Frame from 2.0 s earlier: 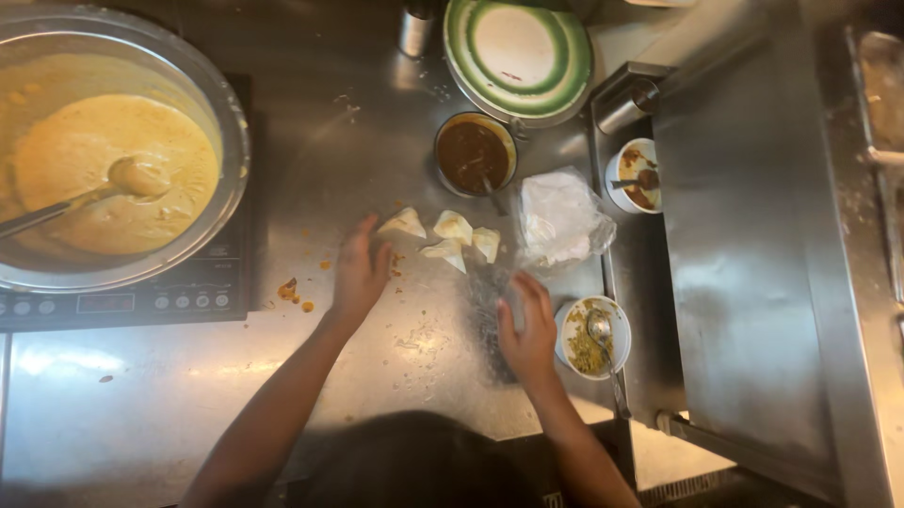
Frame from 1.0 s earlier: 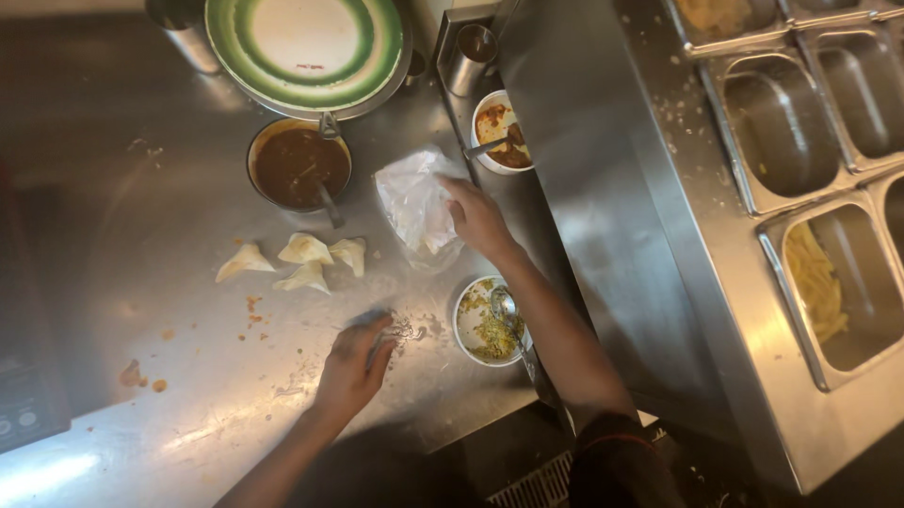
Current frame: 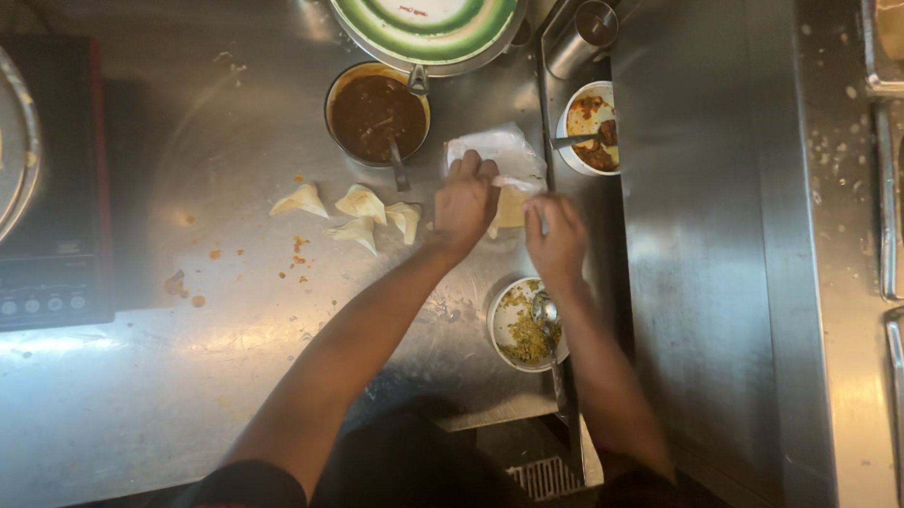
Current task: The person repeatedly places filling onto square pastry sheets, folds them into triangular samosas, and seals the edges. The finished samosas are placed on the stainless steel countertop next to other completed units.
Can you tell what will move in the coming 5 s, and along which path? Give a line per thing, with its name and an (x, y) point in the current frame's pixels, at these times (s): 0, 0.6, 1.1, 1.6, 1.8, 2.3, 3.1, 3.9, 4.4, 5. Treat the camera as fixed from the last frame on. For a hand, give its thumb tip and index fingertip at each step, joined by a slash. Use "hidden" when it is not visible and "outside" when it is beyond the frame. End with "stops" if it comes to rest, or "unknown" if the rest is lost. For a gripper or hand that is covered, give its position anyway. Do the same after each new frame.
clear plastic bag of pastry sheets: (500, 169) (503, 174) (496, 168) (496, 168) (499, 169) (501, 188) stops
square pastry sheet: hidden hidden hidden hidden hidden hidden (378, 301) (290, 358) (273, 351) (241, 362)
square pastry sheet: (511, 209) (520, 209) (508, 207) (519, 207) (531, 206) (556, 235) (452, 325) (427, 348) (428, 353) (383, 395)
left hand: (495, 185)/(495, 174) (508, 183)/(512, 171) (495, 178)/(495, 170) (492, 182)/(494, 172) (495, 173)/(494, 164) (530, 245)/(538, 186) (372, 277)/(392, 273) (287, 332)/(300, 333) (278, 353)/(254, 309) (376, 399)/(375, 329)
right hand: (526, 208)/(528, 204) (533, 207)/(518, 185) (516, 224)/(513, 202) (549, 217)/(535, 198) (563, 196)/(558, 179) (566, 230)/(563, 209) (476, 316)/(470, 287) (446, 331)/(446, 309) (453, 335)/(456, 316) (417, 372)/(413, 353)

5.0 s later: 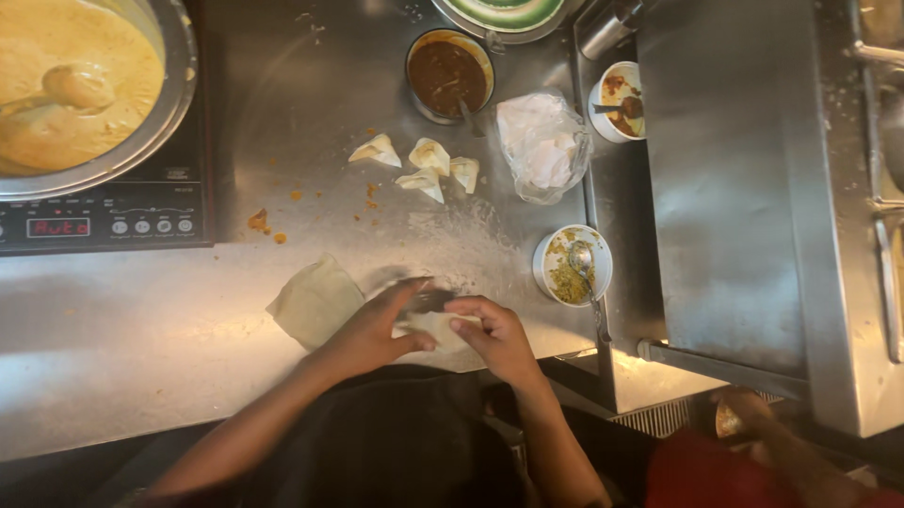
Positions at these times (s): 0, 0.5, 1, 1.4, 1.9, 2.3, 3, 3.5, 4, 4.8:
square pastry sheet: (438, 336) (448, 328) (454, 279) stops
metal spoon: (590, 286) (590, 286) (590, 286) (590, 286) (590, 286) (590, 286) (593, 314) (611, 314) (570, 319) (515, 320)
left hand: (424, 347)/(420, 284) (444, 295)/(443, 302) (487, 240)/(475, 237) (456, 253)/(457, 231) (444, 259)/(441, 242) (421, 293)/(418, 249) (399, 314)/(394, 263) (524, 305)/(507, 302) (516, 290)/(504, 286) (430, 287)/(421, 276)
right hand: (457, 325)/(452, 308) (472, 335)/(470, 314) (467, 298)/(467, 288) (476, 295)/(478, 291) (494, 307)/(494, 305) (551, 329)/(550, 328) (595, 356)/(588, 339) (587, 363)/(585, 344) (568, 353)/(557, 342) (544, 341)/(527, 332)

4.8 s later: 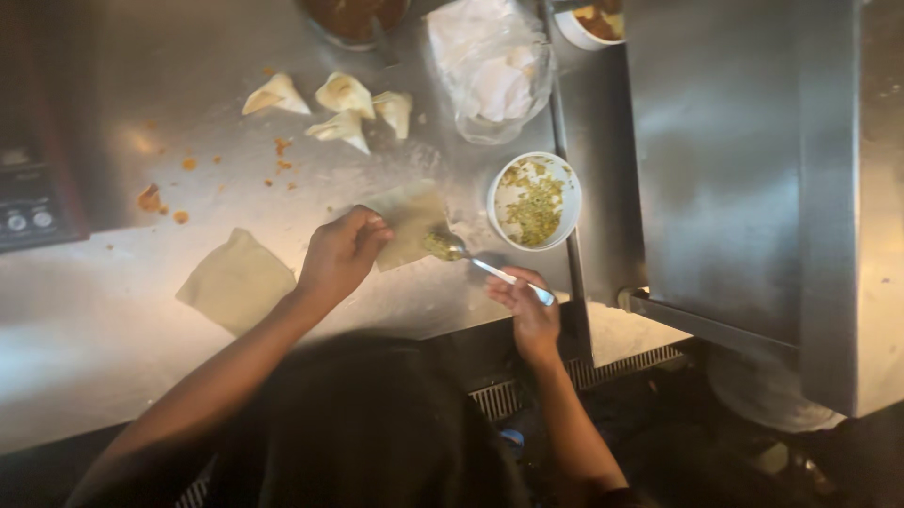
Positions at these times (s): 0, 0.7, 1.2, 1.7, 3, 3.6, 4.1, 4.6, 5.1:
metal spoon: (483, 265) (426, 268) (423, 267) (454, 264) (546, 233) stops
left hand: (388, 234)/(376, 222) (392, 242)/(381, 210) (405, 244)/(401, 201) (386, 248)/(387, 220) (383, 248)/(394, 238) (356, 253)/(353, 225) (373, 269)/(379, 253) (377, 217)/(379, 203) (419, 190)/(428, 184)
right hand: (523, 281)/(507, 271) (457, 295)/(450, 280) (452, 300)/(446, 287) (486, 301)/(479, 283) (393, 254)/(405, 237) (382, 284)/(393, 269) (393, 276)/(396, 267) (398, 280)/(402, 273) (403, 269)/(406, 260)

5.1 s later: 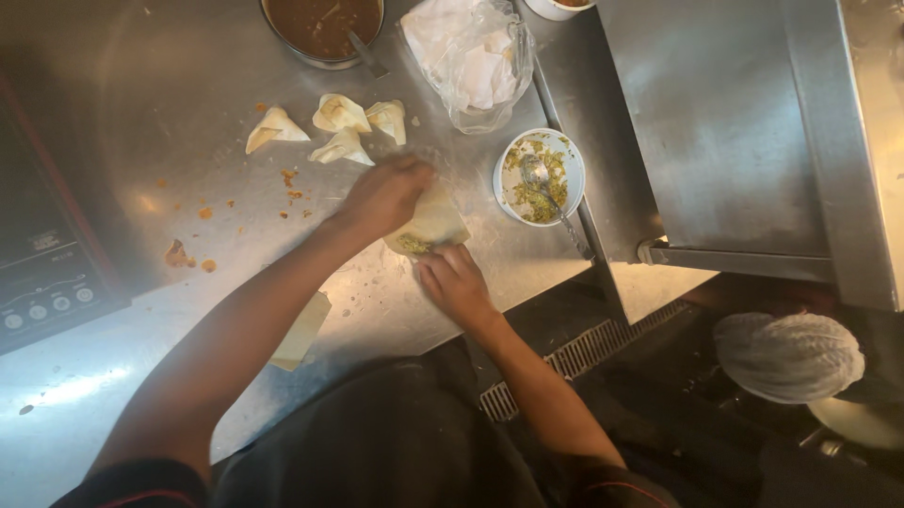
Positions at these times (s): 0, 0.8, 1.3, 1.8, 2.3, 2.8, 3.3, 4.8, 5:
square pastry sheet: (429, 223) (426, 221) (428, 220) (426, 216) (424, 214) (428, 216) (430, 211) stops
left hand: (420, 187)/(427, 179) (410, 252)/(407, 246) (412, 250)/(410, 235) (410, 241)/(413, 234) (413, 259)/(417, 241) (415, 247)/(416, 244) (417, 233)/(414, 225) (409, 233)/(419, 224) (419, 231)/(419, 223)
right hand: (421, 267)/(422, 258) (422, 264)/(431, 243) (428, 252)/(431, 242) (429, 241)/(433, 237) (430, 239)/(432, 232) (425, 252)/(427, 241) (432, 240)/(430, 236) (430, 242)/(434, 223) (435, 230)/(434, 222)

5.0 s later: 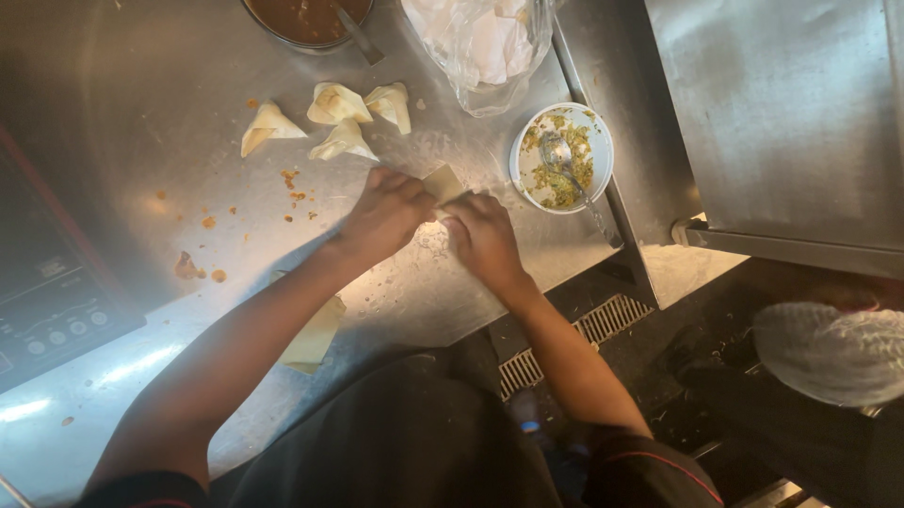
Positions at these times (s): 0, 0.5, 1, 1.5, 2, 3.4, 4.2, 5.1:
left hand: (429, 218)/(429, 209) (421, 211)/(437, 205) (420, 210)/(433, 194) (421, 212)/(438, 193) (426, 236)/(444, 197) (387, 201)/(406, 189) (408, 197)/(424, 178) (423, 257)/(418, 184)
right hand: (445, 217)/(444, 208) (440, 214)/(446, 202) (444, 214)/(447, 198) (456, 213)/(459, 197) (442, 230)/(462, 192) (430, 263)/(464, 214) (430, 259)/(464, 212) (431, 259)/(471, 206)

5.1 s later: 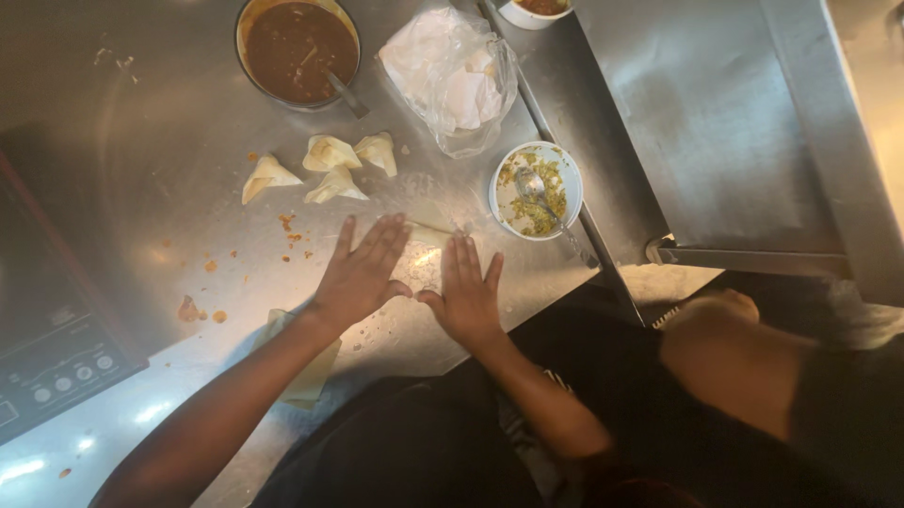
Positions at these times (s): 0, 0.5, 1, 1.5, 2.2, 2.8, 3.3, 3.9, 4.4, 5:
left hand: (412, 293)/(404, 225) (430, 319)/(406, 253) (401, 316)/(375, 268) (396, 313)/(368, 269) (378, 329)/(357, 286) (366, 312)/(344, 278) (372, 320)/(352, 287) (356, 317)/(334, 287) (365, 314)/(343, 284) (369, 318)/(350, 293)
right hand: (420, 295)/(455, 243) outside outside (792, 21)/outside (363, 281)/(382, 226) (383, 285)/(426, 232) (406, 295)/(449, 245) (353, 283)/(386, 219) (447, 259)/(464, 217) (433, 244)/(424, 213)

